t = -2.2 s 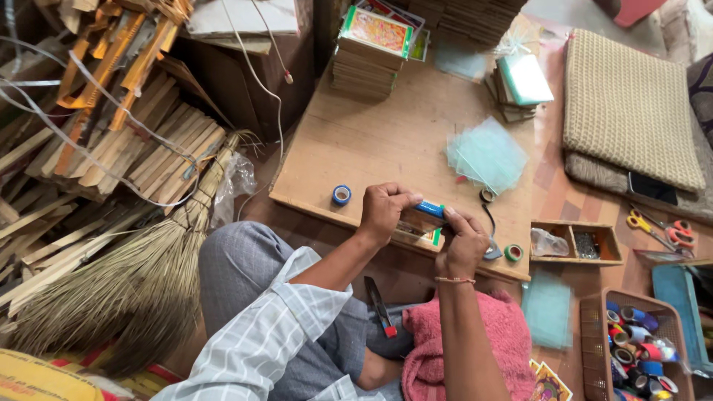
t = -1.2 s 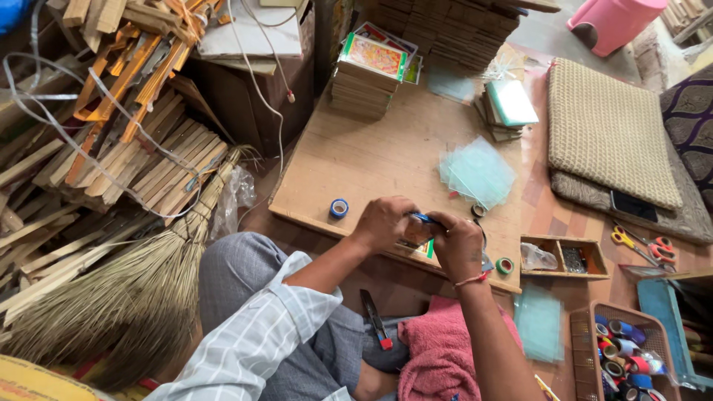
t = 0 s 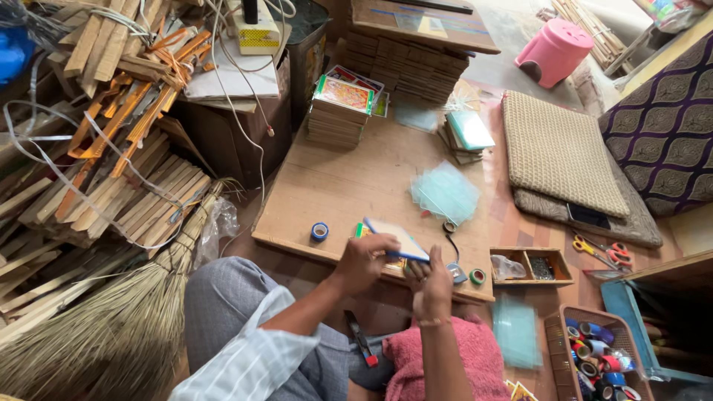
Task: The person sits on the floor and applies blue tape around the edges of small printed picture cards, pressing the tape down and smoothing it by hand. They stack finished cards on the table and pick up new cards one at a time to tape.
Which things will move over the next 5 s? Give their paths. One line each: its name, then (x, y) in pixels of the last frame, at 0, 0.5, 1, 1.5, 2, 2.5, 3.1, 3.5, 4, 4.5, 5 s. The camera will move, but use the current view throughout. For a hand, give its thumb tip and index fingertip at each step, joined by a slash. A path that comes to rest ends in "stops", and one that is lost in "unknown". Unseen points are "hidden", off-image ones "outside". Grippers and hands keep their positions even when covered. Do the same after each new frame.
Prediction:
picture card with blue taped edges: (397, 241) (422, 255) (397, 282) (406, 306) (397, 298) (413, 307) (464, 367) (482, 385) outside outside outside
left hand: (391, 254)/(397, 246) (397, 284)/(402, 274) (377, 230)/(381, 244) (399, 265)/(391, 284) (379, 248)/(389, 261) (382, 258)/(399, 259) (442, 311)/(441, 313) outside outside outside (431, 350)/(450, 331)
right hand: (435, 245)/(418, 244) (445, 289)/(432, 282) (421, 312)/(410, 300) (421, 263)/(412, 271) (417, 292)/(403, 306) (438, 330)/(409, 320) (463, 393)/(429, 358) (462, 390)/(437, 382) outside outside (510, 396)/(529, 388)

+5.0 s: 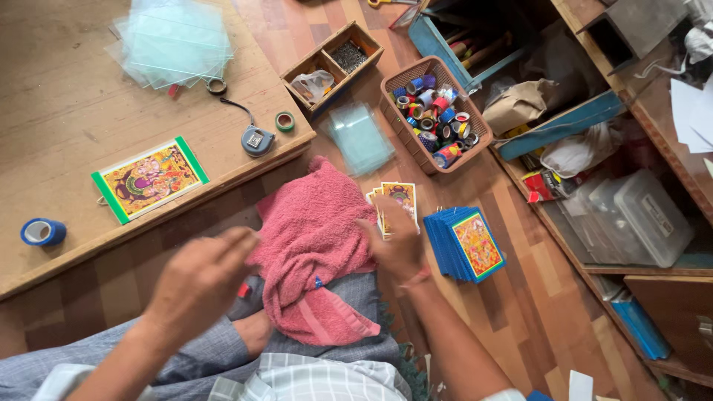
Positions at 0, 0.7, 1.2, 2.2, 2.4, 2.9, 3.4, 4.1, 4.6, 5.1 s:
picture card with green taped ends: outside outside outside (149, 188) (149, 187) (153, 187) (152, 187) (162, 184) stops
clear rectangular sheet: hidden hidden hidden hidden hidden (210, 79) (217, 113) (174, 166) (134, 251) (155, 265)
left hand: (252, 271)/(255, 238) outside outside (122, 222)/(119, 219) (127, 209)/(130, 211) (130, 205)/(130, 203) (128, 206)/(136, 202) (96, 218)/(129, 195) (29, 222)/(87, 172) (59, 222)/(139, 190)
right hand: (366, 224)/(375, 205) (289, 200)/(294, 187) (290, 193)/(297, 185) (258, 129)/(267, 124) (196, 73)/(255, 54) (221, 64)/(230, 65) (238, 110)/(237, 100) (237, 190)/(233, 188) (210, 270)/(211, 268) (286, 193)/(312, 164)

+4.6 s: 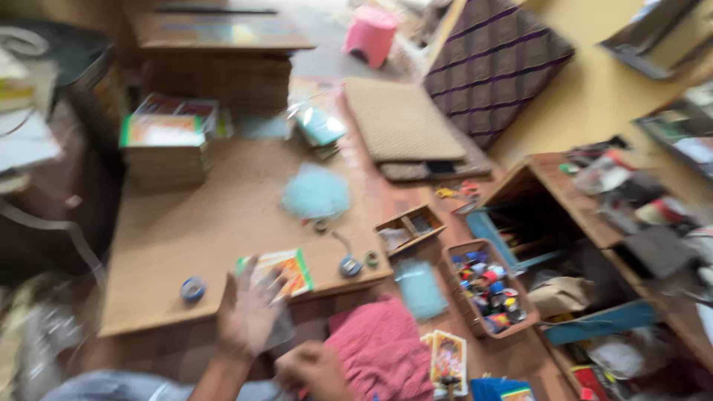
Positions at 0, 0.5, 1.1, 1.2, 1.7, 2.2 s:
clear rectangular sheet: (265, 317) (280, 331) (282, 330) (277, 328) (256, 322) (252, 326)
left hand: (230, 275)/(261, 255) (244, 280)/(292, 274) (248, 286)/(288, 277) (250, 288)/(289, 280) (222, 284)/(262, 273) (222, 280)/(267, 268)
right hand: (291, 358)/(290, 358) (361, 312)/(384, 295) outside/(274, 342) (243, 373)/(263, 311) outside/(241, 329) (207, 396)/(229, 321)

